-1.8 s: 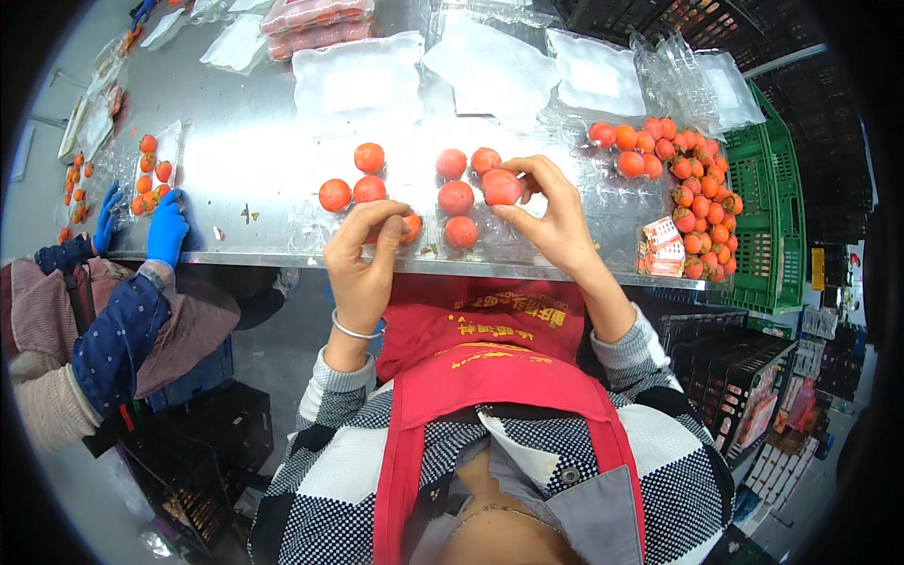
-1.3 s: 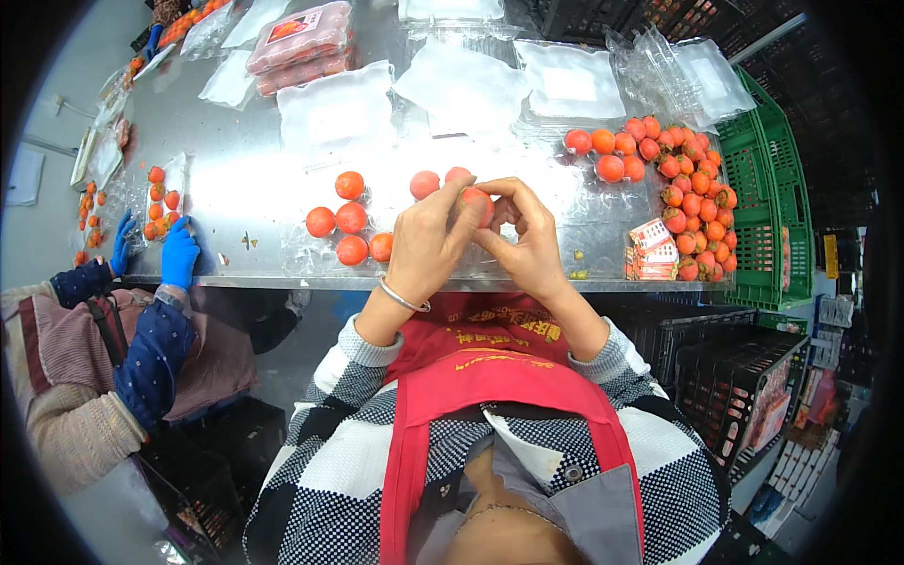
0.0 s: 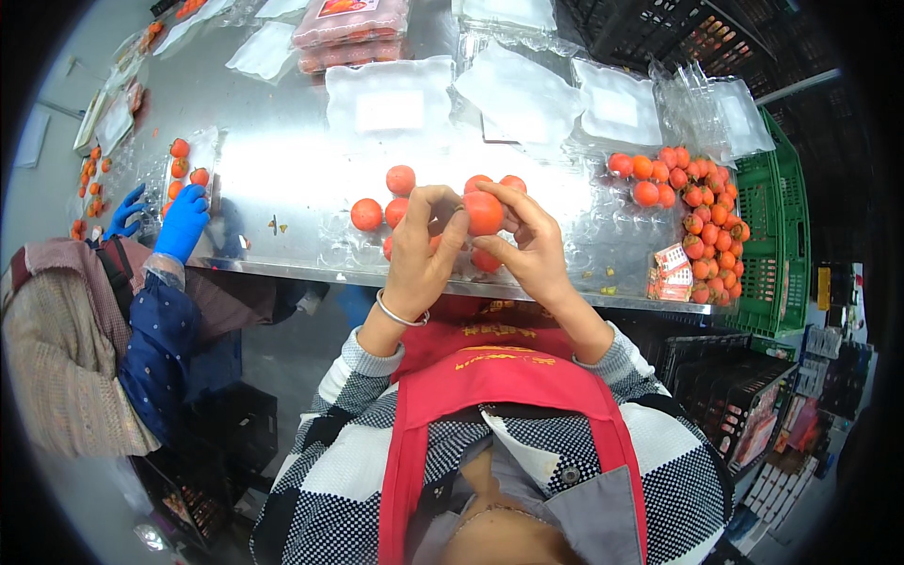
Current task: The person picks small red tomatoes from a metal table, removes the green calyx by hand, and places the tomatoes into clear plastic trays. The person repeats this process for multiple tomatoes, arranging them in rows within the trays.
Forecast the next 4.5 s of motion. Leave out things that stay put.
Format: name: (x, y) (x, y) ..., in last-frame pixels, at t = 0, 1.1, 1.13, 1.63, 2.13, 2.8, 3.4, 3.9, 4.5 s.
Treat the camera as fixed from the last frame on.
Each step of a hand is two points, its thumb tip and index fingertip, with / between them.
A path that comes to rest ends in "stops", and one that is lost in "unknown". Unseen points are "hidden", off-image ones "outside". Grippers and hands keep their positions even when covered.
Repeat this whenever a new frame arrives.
small red tomato: (482, 213) (341, 164) (341, 165) (359, 180) (368, 182) stops
small red tomato: (513, 185) (513, 185) (513, 185) (513, 185) (505, 185) (535, 199) (522, 222) (521, 225) (519, 229)
left hand: (466, 217)/(452, 202) (351, 177)/(334, 140) (346, 177)/(332, 142) (360, 185)/(349, 167) (483, 209)/(489, 191) (503, 210)/(503, 188) (500, 208)/(508, 198) (495, 212)/(500, 202) (503, 212)/(509, 197)
right hand: (474, 242)/(479, 183) (521, 235)/(533, 198) (522, 235)/(534, 198) (522, 214)/(528, 182) (507, 197)/(510, 183) (534, 212)/(530, 180) (519, 234)/(518, 202) (527, 222)/(511, 207) (524, 222)/(503, 222)

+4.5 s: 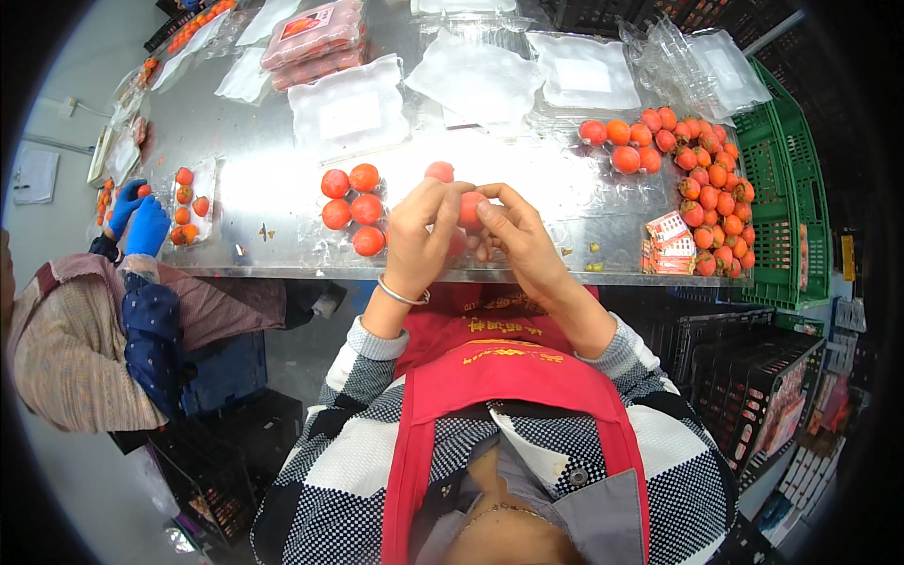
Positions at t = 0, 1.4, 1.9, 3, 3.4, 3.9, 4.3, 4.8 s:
small red tomato: (473, 209) (471, 203) (344, 225) (313, 250) stops
small red tomato: (455, 243) (455, 243) (455, 243) (448, 240) (467, 207) (462, 225) stops
left hand: (458, 194)/(465, 179) (440, 198)/(458, 198) (352, 235)/(334, 211) (380, 232)/(378, 219) (426, 221)/(430, 201) (435, 214)/(451, 199) (442, 217)/(451, 197) (446, 224)/(452, 203)
right hand: (481, 201)/(465, 205) (461, 223)/(465, 188) (447, 234)/(440, 198) (453, 258)/(454, 229) (465, 226)/(466, 193) (463, 243)/(463, 208) stops

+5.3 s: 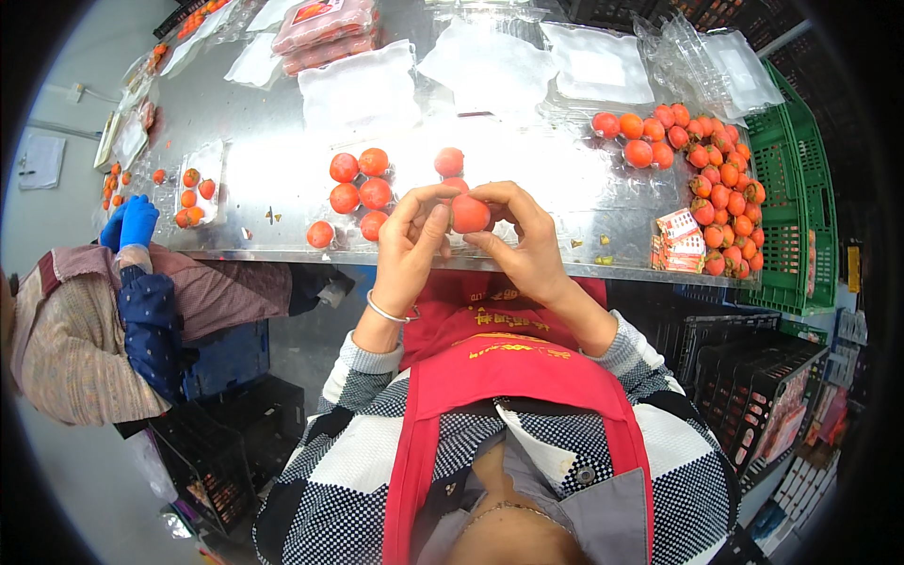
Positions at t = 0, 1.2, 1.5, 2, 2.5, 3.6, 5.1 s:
small red tomato: (469, 213) (620, 147) (617, 148) (584, 149) stops
small red tomato: (449, 162) (449, 162) (449, 162) (449, 162) (447, 161) (495, 208) (487, 217)
left hand: (444, 208)/(455, 189) (451, 230)/(446, 221) (443, 230)/(438, 221) (437, 230)/(433, 221) (471, 237)/(475, 222) (485, 202)/(486, 171) (478, 213)/(467, 200)
right hand: (470, 234)/(472, 194) (614, 157)/(629, 138) (612, 155)/(625, 136) (580, 154)/(590, 134) (431, 181)/(456, 147) (494, 211)/(488, 188) (485, 234)/(491, 198)

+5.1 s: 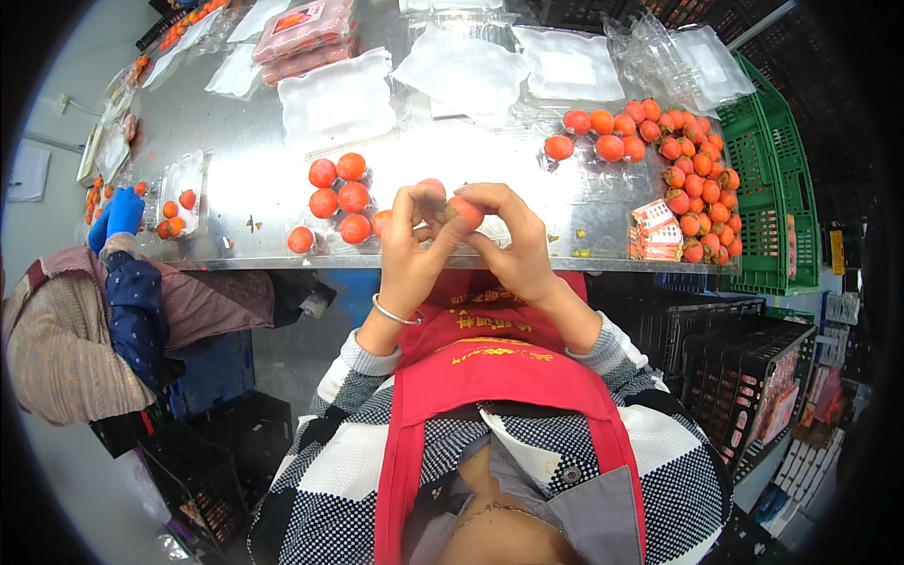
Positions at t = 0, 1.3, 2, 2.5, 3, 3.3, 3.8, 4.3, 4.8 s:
small red tomato: (463, 213) (480, 220) (471, 209) (471, 220) (460, 202) (469, 205) (596, 115) (583, 145) (583, 146)
small red tomato: (431, 189) (431, 189) (431, 189) (431, 189) (431, 189) (431, 189) (431, 189) (431, 189) (447, 169)
left hand: (454, 211)/(443, 199) (460, 213)/(454, 211) (458, 212)/(450, 209) (463, 215)/(454, 213) (429, 192)/(438, 196) (434, 198)/(442, 195) (421, 210)/(429, 211) (413, 211)/(419, 212) (418, 211)/(417, 208)
right hand: (462, 232)/(466, 196) (495, 179)/(468, 183) (467, 203)/(459, 197) (483, 192)/(463, 199) (468, 230)/(463, 177) (468, 230)/(470, 183) (588, 128)/(597, 106) (585, 149)/(580, 124) (403, 198)/(410, 182)

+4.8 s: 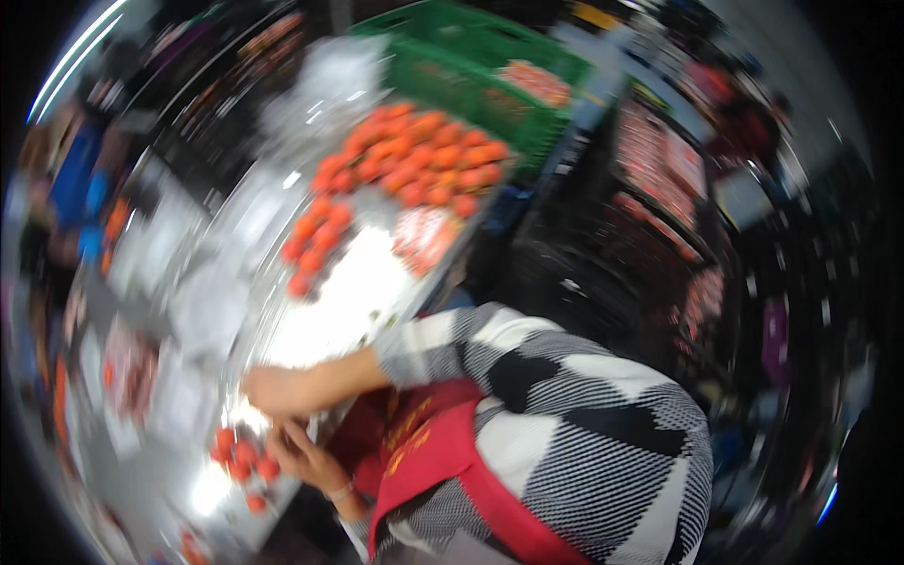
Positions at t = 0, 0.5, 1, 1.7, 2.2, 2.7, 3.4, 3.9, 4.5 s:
small red tomato: (260, 391) (252, 368) (302, 390) (376, 414) (380, 411) (376, 410) (373, 420) (367, 421) (378, 401)
left hand: (282, 425)/(281, 422) (265, 424)/(246, 420) (331, 391)/(319, 379) (352, 406)/(345, 410) (347, 410)/(345, 409) (349, 405)/(356, 407) (340, 417)/(354, 412) (350, 430)/(348, 421) (376, 419)/(362, 415)
right hand: (279, 416)/(270, 402) (245, 369)/(241, 371) (316, 384)/(317, 395) (355, 398)/(353, 404) (358, 399)/(359, 401) (362, 407)/(367, 401) (377, 433)/(367, 411) (386, 424)/(355, 400) (388, 398)/(366, 381)

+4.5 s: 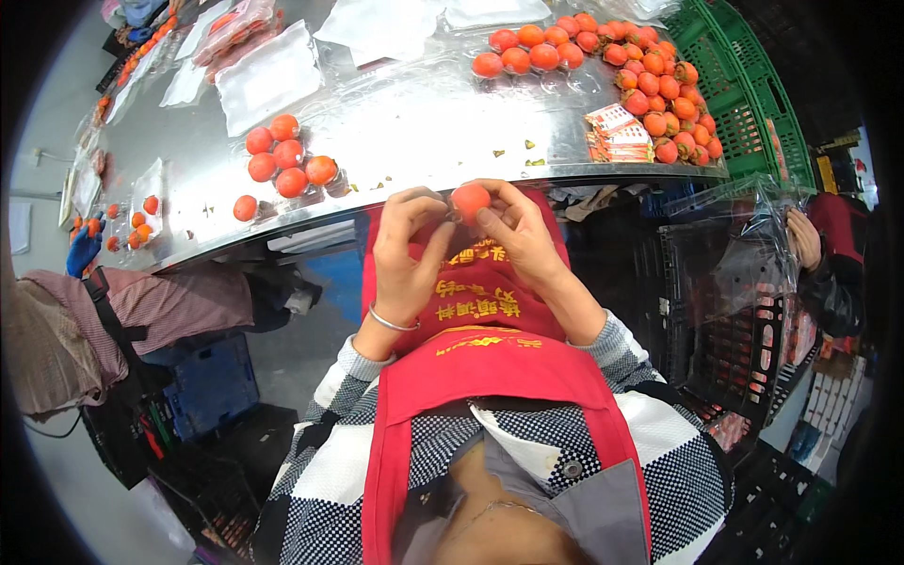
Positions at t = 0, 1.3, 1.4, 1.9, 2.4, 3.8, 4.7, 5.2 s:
small red tomato: (470, 202) (510, 205) (512, 204) (579, 96) (564, 77) (314, 135) stops
clear plastic tray: (414, 123) (414, 123) (414, 123) (414, 123) (414, 123) (414, 123) (414, 123) (391, 113)
left hand: (444, 221)/(438, 204) (497, 226)/(495, 206) (498, 224)/(498, 205) (476, 231)/(474, 209) (469, 236)/(467, 219) (460, 237)/(458, 223) (452, 240)/(449, 227) (409, 151)/(424, 103)
right hand: (473, 215)/(465, 187) (507, 221)/(503, 186) (508, 222)/(504, 182) (561, 102)/(575, 81) (564, 92)/(561, 63) (328, 146)/(311, 122) (356, 131)/(329, 107) (538, 133)/(535, 117)

